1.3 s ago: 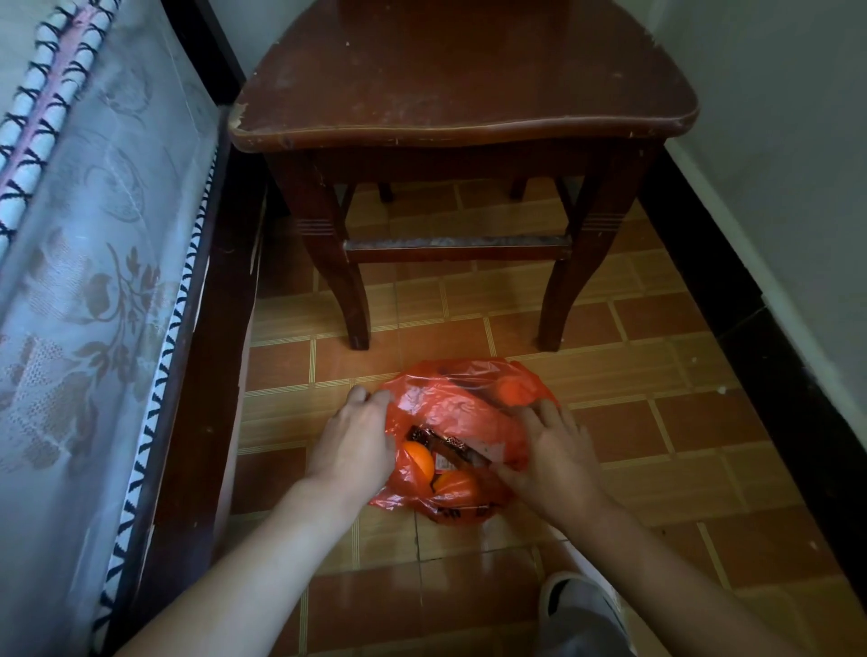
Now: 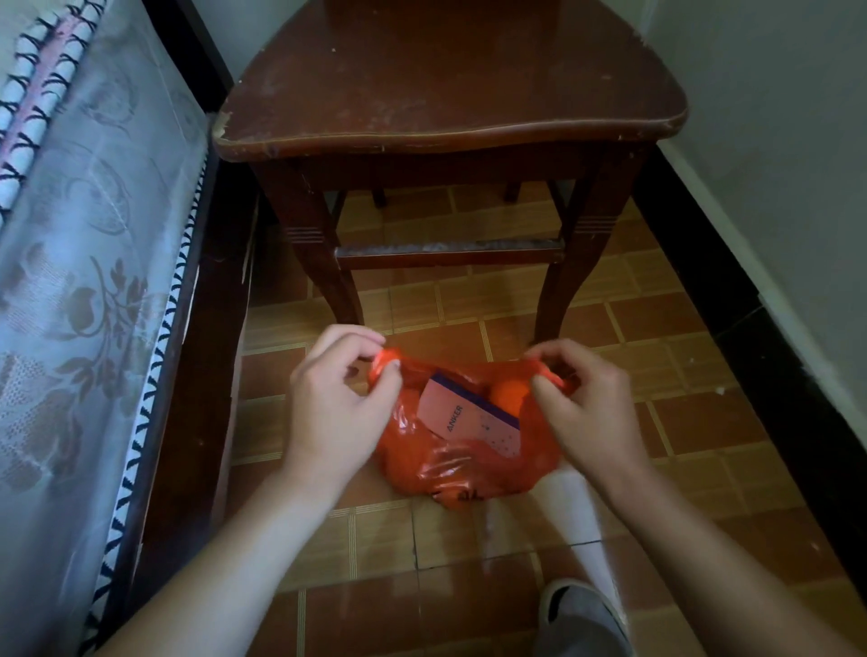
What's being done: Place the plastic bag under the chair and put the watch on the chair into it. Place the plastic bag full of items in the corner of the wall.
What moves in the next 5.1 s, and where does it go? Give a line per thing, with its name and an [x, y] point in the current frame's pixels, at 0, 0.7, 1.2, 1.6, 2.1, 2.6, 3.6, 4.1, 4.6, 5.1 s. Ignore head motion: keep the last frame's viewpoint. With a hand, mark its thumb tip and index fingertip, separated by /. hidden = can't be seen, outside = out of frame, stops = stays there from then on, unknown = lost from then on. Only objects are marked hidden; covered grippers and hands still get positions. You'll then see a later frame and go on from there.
red plastic bag with black lettering, filled with items: [461, 433] [463, 420] [456, 388] [433, 390] [439, 452] hidden hidden hidden hidden hidden
left hand: [392, 361]/[390, 363] [418, 354]/[416, 355] [404, 326]/[403, 326] [381, 370]/[381, 375] [348, 504]/[341, 517] unknown
right hand: [536, 377]/[521, 357] [496, 365]/[486, 349] [491, 328]/[480, 315] [468, 351]/[462, 338] [540, 422]/[528, 409] unknown

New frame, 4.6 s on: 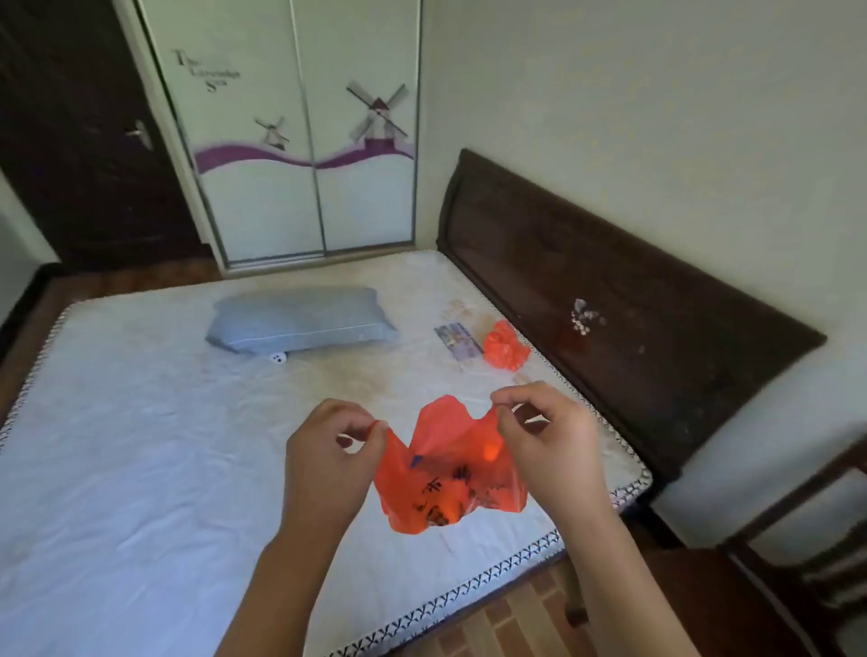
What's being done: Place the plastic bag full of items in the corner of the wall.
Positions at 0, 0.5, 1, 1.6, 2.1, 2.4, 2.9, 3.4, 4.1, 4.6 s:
red plastic bag with black lettering, filled with items: [447, 471] [199, 628] outside hidden hidden hidden hidden hidden hidden outside
left hand: [379, 429]/[381, 438] [102, 550]/[100, 574] outside unknown
right hand: [505, 412]/[492, 406] [265, 462]/[237, 463] outside unknown

